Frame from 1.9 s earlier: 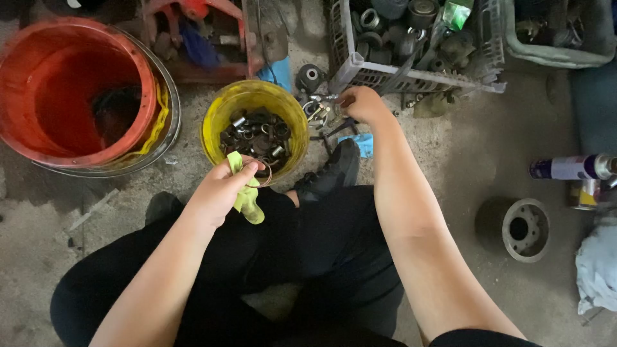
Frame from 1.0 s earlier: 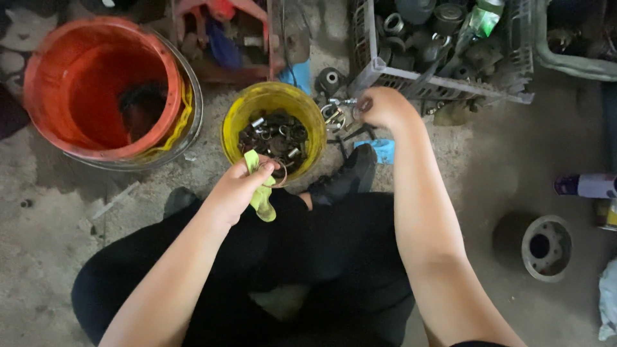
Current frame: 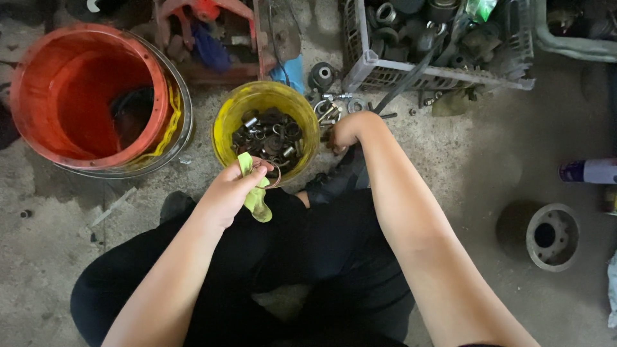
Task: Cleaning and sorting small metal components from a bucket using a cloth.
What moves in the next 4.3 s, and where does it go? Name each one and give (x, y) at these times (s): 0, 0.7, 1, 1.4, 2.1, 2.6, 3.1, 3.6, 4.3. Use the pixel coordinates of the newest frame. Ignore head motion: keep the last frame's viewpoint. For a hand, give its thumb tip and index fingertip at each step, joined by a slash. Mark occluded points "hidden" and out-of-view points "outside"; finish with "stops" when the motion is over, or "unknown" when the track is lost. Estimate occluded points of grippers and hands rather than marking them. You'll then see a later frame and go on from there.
right hand: (338, 153)/(339, 147) (333, 139)/(332, 133) (337, 138)/(327, 134) (338, 143)/(326, 134) (339, 145)/(330, 142) (343, 129)/(323, 120) (322, 134)/(319, 124) (329, 144)/(313, 134) (330, 139)/(308, 129)

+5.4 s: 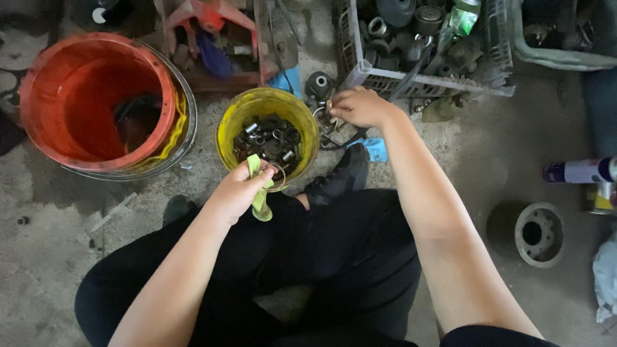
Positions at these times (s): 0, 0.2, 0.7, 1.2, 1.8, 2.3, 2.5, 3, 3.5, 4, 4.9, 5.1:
right hand: (331, 113)/(332, 108) (336, 106)/(337, 107) (329, 94)/(323, 87) (323, 93)/(310, 87) (348, 102)/(347, 96) (355, 105)/(361, 94) (360, 128)/(358, 125) (350, 134)/(354, 127) (349, 138)/(352, 130) (347, 111)/(355, 114) (339, 112)/(345, 114) (342, 115)/(344, 112)

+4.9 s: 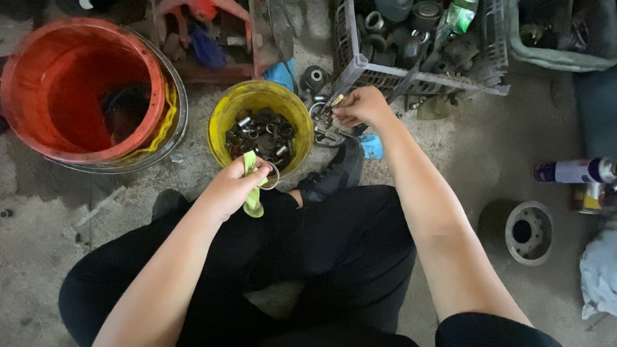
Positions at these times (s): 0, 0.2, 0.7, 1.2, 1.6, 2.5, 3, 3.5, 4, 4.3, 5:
right hand: (336, 110)/(341, 112) (338, 113)/(340, 110) (352, 106)/(342, 93) (348, 111)/(335, 88) (345, 118)/(330, 91) (346, 115)/(329, 93) (350, 116)/(329, 98) (361, 99)/(356, 84) (341, 141)/(349, 133) (341, 134)/(349, 125) (339, 127)/(346, 119)

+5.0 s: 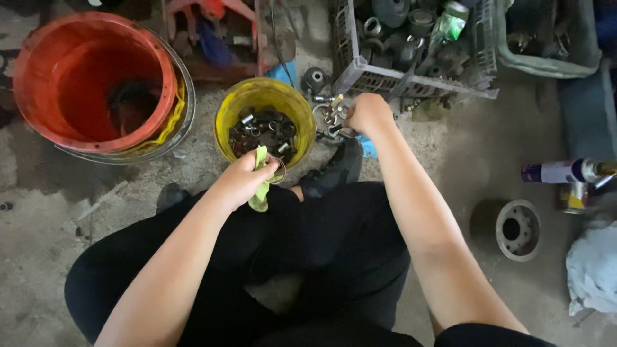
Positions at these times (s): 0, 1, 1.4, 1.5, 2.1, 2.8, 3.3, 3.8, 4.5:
right hand: (347, 127)/(353, 119) (338, 103)/(333, 102) (337, 104)/(333, 103) (337, 105)/(332, 102) (330, 134)/(333, 130) (340, 119)/(338, 115) (335, 114)/(334, 114) (334, 113)/(333, 114) (344, 136)/(353, 133)

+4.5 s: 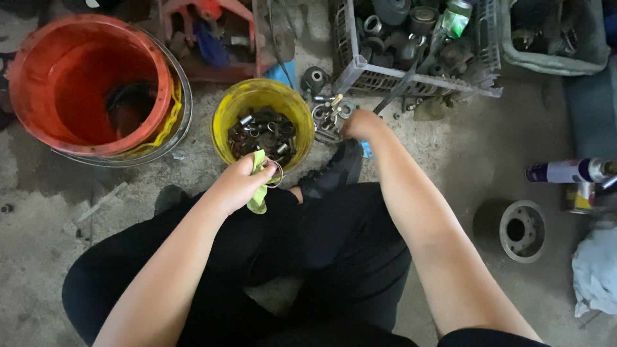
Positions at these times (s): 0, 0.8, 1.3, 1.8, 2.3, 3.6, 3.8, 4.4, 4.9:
right hand: (343, 135)/(352, 132) (339, 132)/(346, 124) (337, 136)/(345, 123) (330, 136)/(342, 123) (349, 131)/(357, 127) (324, 119)/(322, 119) (322, 121)/(323, 118) (328, 116)/(324, 117) (328, 118)/(320, 117)

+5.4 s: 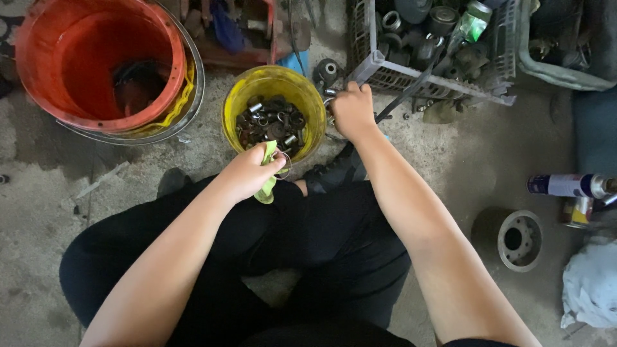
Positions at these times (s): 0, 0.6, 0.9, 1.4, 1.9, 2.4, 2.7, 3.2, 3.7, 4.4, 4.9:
right hand: (343, 112)/(341, 113) (339, 118)/(332, 117) (341, 117)/(332, 113) (376, 127)/(376, 125) (371, 130)/(371, 125) (367, 129)/(369, 122) (365, 122)/(370, 115) (358, 133)/(360, 115) (368, 103)/(376, 107) (370, 120)/(372, 112) (370, 128)/(376, 115)

